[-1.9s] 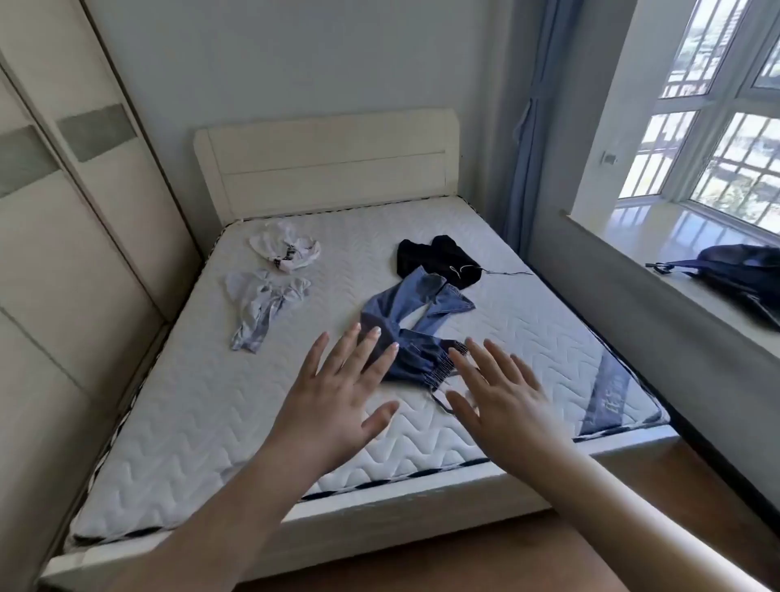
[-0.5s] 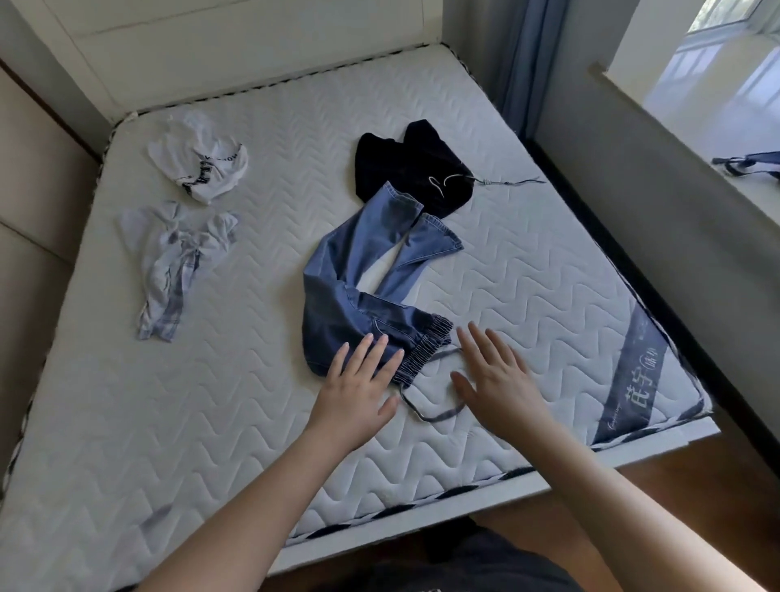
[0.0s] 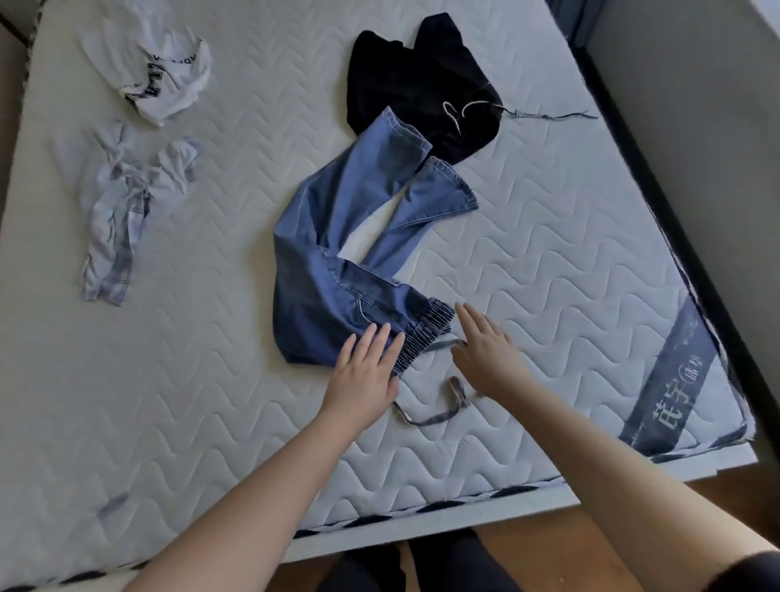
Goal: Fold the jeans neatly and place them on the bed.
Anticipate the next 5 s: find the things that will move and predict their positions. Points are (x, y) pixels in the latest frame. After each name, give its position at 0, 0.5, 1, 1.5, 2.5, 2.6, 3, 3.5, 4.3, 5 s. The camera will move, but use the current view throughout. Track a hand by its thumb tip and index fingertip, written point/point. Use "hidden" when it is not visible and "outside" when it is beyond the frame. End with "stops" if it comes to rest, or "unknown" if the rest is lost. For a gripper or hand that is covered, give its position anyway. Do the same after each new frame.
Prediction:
blue jeans: (331, 250) (331, 250) (337, 256) (346, 269) (327, 327) (310, 336) (277, 343) (289, 357) (263, 285) (171, 304)
left hand: (394, 376)/(396, 334) (410, 374)/(404, 333) (394, 350)/(402, 332) (333, 339)/(350, 324) (135, 369)/(142, 312) (117, 382)/(124, 349) outside outside/(20, 412) outside unknown
right hand: (454, 343)/(459, 300) (453, 337)/(457, 299) (442, 329)/(438, 319) (448, 338)/(445, 323) (383, 381)/(388, 375) (346, 424)/(349, 390) (372, 405)/(343, 374) (353, 395)/(361, 352) (537, 146)/(379, 170) unknown

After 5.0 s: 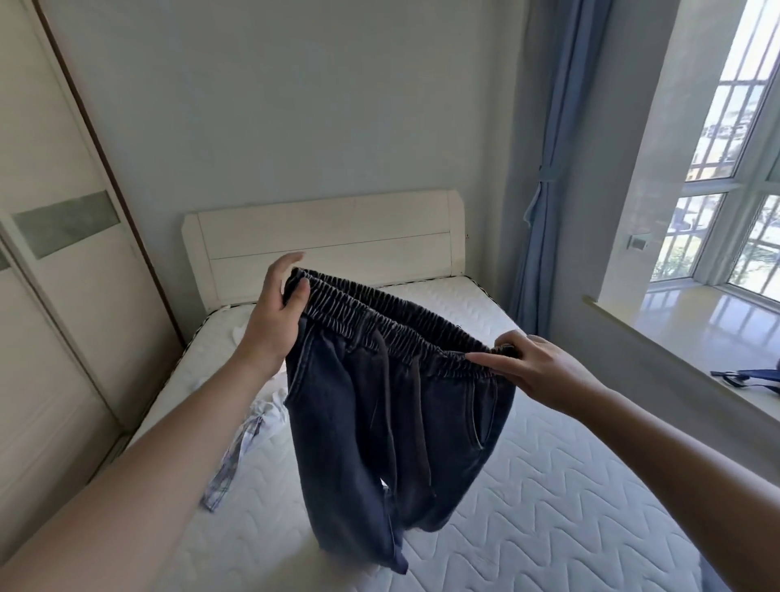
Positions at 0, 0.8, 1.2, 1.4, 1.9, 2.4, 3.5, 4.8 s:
blue jeans: (384, 433) (379, 453) (396, 403) (394, 371) (382, 234) (371, 208) (404, 289) (383, 321)
left hand: (306, 280)/(308, 260) (291, 368)/(291, 332) (277, 284)/(261, 287) (260, 205)/(242, 216) outside outside (353, 81)/(343, 107) (339, 113)/(348, 134)
right hand: (500, 368)/(468, 344) (498, 354)/(503, 346) (509, 270)/(508, 283) (523, 197)/(515, 216) (496, 43)/(524, 10) (497, 2)/(517, 9) (412, 84)/(417, 94) (433, 171)/(464, 153)

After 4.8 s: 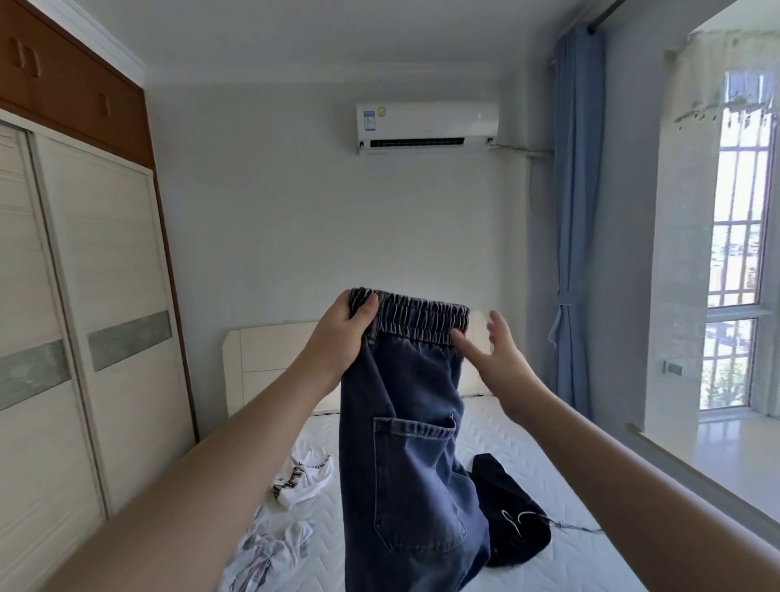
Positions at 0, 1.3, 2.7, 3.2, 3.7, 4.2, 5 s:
blue jeans: (408, 470) (449, 524) (552, 474) (644, 466) outside outside outside
left hand: (376, 293)/(382, 304) (431, 366)/(422, 346) (383, 372)/(377, 357) (471, 377)/(460, 368) (412, 586)/(398, 572) outside outside
right hand: (452, 332)/(478, 312) (458, 374)/(449, 375) (591, 376)/(589, 362) (678, 338)/(674, 331) (585, 555)/(577, 541) outside outside

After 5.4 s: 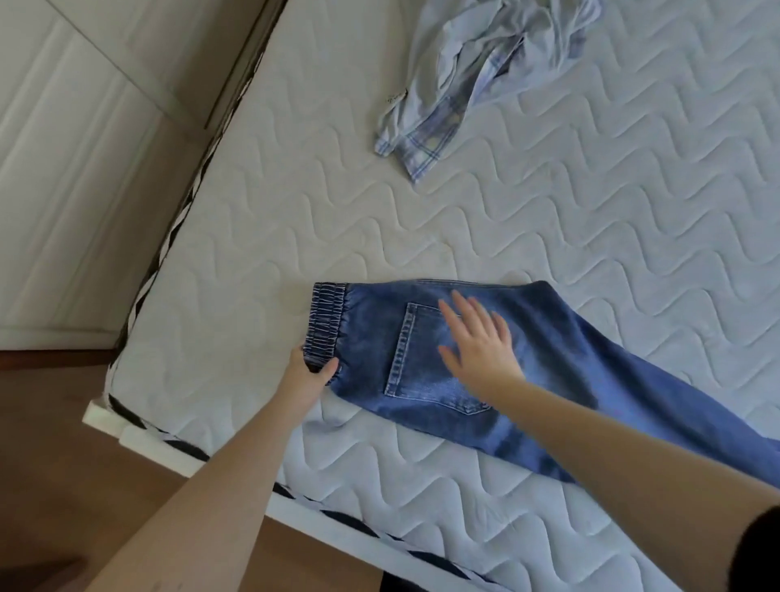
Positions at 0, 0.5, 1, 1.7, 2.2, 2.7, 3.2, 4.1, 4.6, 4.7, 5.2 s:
blue jeans: (548, 372) (552, 388) (552, 388) (572, 409) (662, 458) (616, 433) (610, 431) (654, 432) outside outside (737, 473)
left hand: (337, 362)/(328, 346) (346, 372)/(318, 327) (521, 460)/(549, 431) (666, 527)/(682, 497) (739, 470)/(726, 482) (535, 369)/(529, 351) (541, 409)/(546, 367) outside outside outside outside
right hand: (442, 348)/(446, 303) (426, 375)/(427, 330) (679, 474)/(696, 437) outside outside (604, 431)/(595, 409) (699, 470)/(697, 443) outside outside outside outside

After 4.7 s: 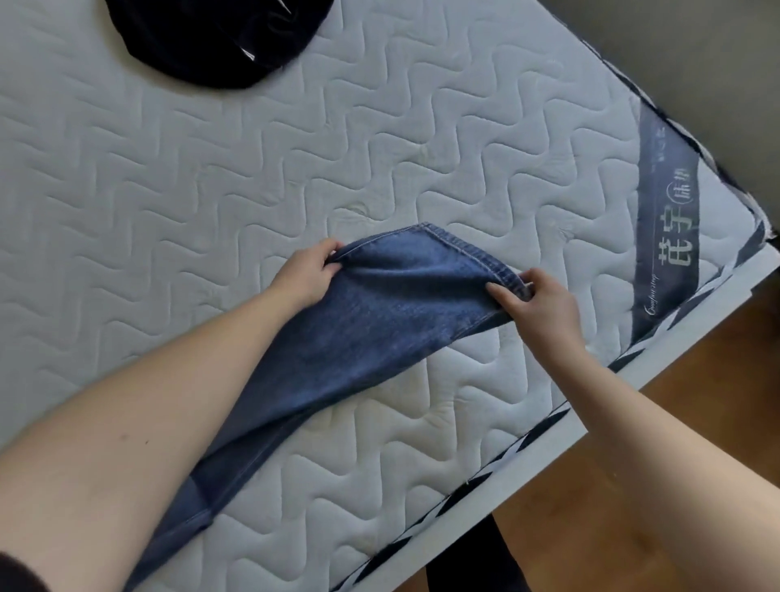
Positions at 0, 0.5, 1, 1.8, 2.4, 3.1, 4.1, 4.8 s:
blue jeans: (286, 378) (296, 373) (309, 364) (293, 385) (271, 401) (289, 387) (298, 395) (332, 370)
left hand: (336, 264)/(344, 258) (337, 267)/(331, 253) (391, 226)/(384, 229) (336, 246)/(331, 226) (203, 378)/(192, 360) (203, 350)/(196, 342) (296, 278)/(297, 268) (367, 212)/(374, 204)
right hand: (490, 283)/(510, 294) (447, 290)/(454, 299) (464, 275)/(465, 270) (448, 309)/(448, 315) (302, 410)/(311, 427) (315, 399)/(323, 425) (414, 326)/(417, 333) (471, 263)/(479, 265)

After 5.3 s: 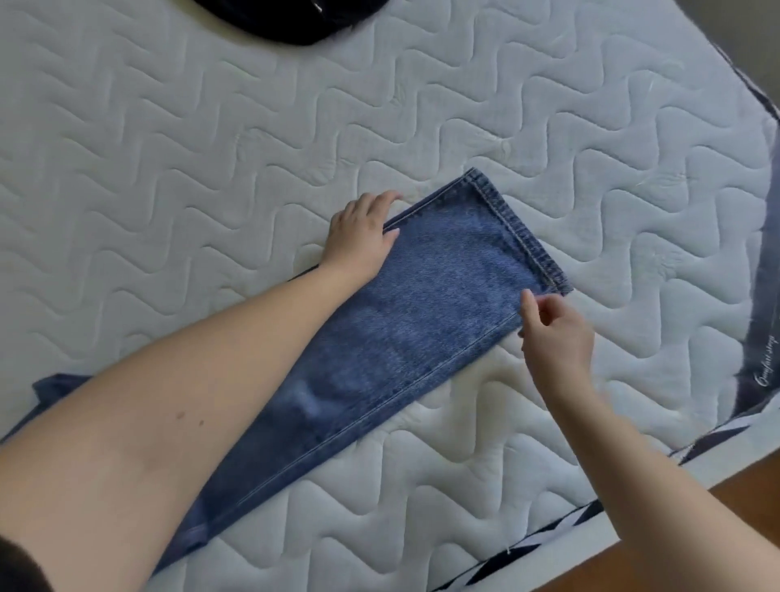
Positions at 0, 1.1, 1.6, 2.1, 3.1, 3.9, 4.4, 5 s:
blue jeans: (317, 385) (317, 385) (302, 375) (262, 394) (265, 419) (365, 367) (398, 362) (358, 382)
left hand: (394, 229)/(393, 195) (20, 484)/outside outside outside (436, 173)/(435, 168) (470, 200)/(458, 193) (525, 200)/(523, 178) (437, 215)/(442, 208)
right hand: (526, 291)/(523, 320) (147, 448)/(135, 440) outside/(16, 544) outside (586, 335)/(597, 320) (549, 275)/(550, 274) (601, 284)/(608, 289) (595, 288)/(611, 269)

